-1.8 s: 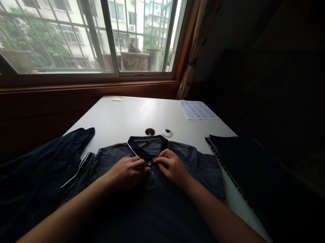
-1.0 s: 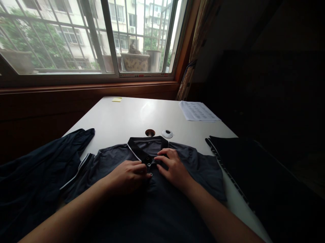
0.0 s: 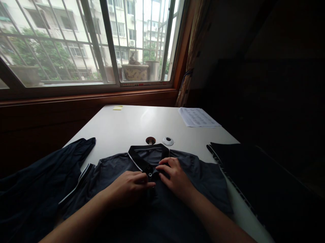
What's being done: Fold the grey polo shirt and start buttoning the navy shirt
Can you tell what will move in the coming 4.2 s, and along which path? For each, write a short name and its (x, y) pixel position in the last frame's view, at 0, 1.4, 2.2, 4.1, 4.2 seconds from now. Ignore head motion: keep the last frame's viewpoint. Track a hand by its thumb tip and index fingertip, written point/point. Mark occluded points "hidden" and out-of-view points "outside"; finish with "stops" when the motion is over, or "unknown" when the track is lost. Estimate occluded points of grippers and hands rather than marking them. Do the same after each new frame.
grey polo shirt: (153, 203) (152, 196) (152, 193) (152, 186) (152, 186)

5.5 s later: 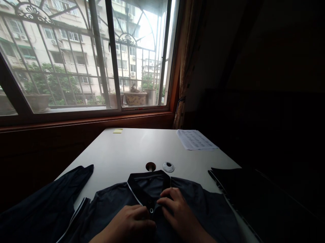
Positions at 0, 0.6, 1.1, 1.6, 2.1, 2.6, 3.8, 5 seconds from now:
grey polo shirt: (154, 226) outside outside outside outside outside outside outside
left hand: (151, 231)/(156, 227) (142, 212)/(150, 214) (147, 216)/(156, 213) (148, 214)/(154, 210) (149, 213)/(152, 213) (150, 214)/(149, 217) (153, 220)/(153, 218) (152, 219)/(151, 221)
right hand: (166, 208)/(159, 205) (165, 208)/(158, 204) (166, 207)/(157, 203) (162, 211)/(157, 210) (162, 208)/(159, 210) (163, 209)/(158, 211) (162, 210)/(156, 211) (158, 217)/(155, 215)

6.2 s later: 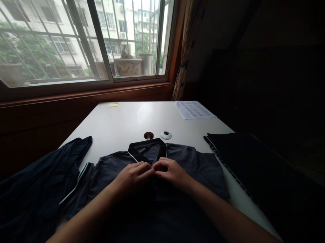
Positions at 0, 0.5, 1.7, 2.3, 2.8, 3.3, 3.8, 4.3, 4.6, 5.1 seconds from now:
left hand: (150, 176)/(154, 174) (149, 174)/(151, 174) (149, 171)/(150, 170) (149, 170)/(151, 166) (149, 171)/(150, 165) (148, 171)/(149, 168) (148, 170)/(148, 170) (150, 170)/(151, 168) (149, 170)/(150, 168) (150, 171)/(149, 170)

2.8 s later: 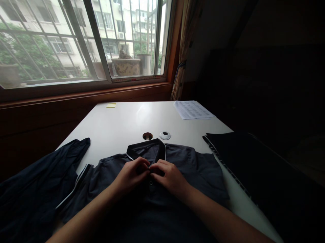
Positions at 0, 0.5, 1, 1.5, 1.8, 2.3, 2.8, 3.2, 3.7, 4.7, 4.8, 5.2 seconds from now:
left hand: (148, 172)/(149, 166) (147, 173)/(148, 169) (147, 171)/(147, 172) (148, 171)/(149, 169) (147, 171)/(149, 169) (148, 172)/(147, 172) (148, 173)/(148, 175) stops
right hand: (153, 176)/(149, 172) (153, 175)/(149, 171) (153, 175)/(149, 171) (153, 175)/(150, 172) (153, 175)/(151, 172) (153, 175)/(152, 173) (153, 175)/(153, 173) (153, 175)/(152, 173) (152, 174)/(153, 175) stops

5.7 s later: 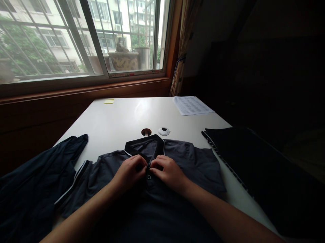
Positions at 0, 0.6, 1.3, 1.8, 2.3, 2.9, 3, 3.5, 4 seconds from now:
left hand: (146, 167)/(145, 170) (146, 166)/(145, 168) (148, 168)/(148, 168) (148, 167)/(147, 170) (145, 163)/(146, 164) (134, 157)/(138, 150) (133, 157)/(139, 150) (140, 170)/(148, 169) (142, 170)/(150, 169)
right hand: (152, 169)/(152, 171) (151, 170)/(152, 171) (152, 168)/(152, 170) (152, 169)/(152, 171) (154, 163)/(153, 163) (151, 175)/(147, 173) (152, 173)/(149, 173) (155, 166)/(151, 162) (155, 165)/(150, 161)

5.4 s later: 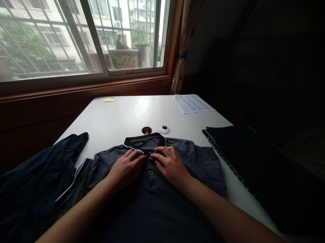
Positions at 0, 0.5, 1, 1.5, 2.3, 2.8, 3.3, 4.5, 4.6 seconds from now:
left hand: (140, 163)/(148, 157) (139, 164)/(149, 157) (139, 163)/(148, 157) (141, 167)/(150, 164) (142, 166)/(150, 165) (142, 167)/(150, 166) (142, 167)/(150, 166) (141, 168)/(152, 164) (142, 168)/(152, 164)
right hand: (157, 161)/(152, 156) (158, 158)/(155, 157) (160, 157)/(158, 157) (158, 158)/(155, 157) stops

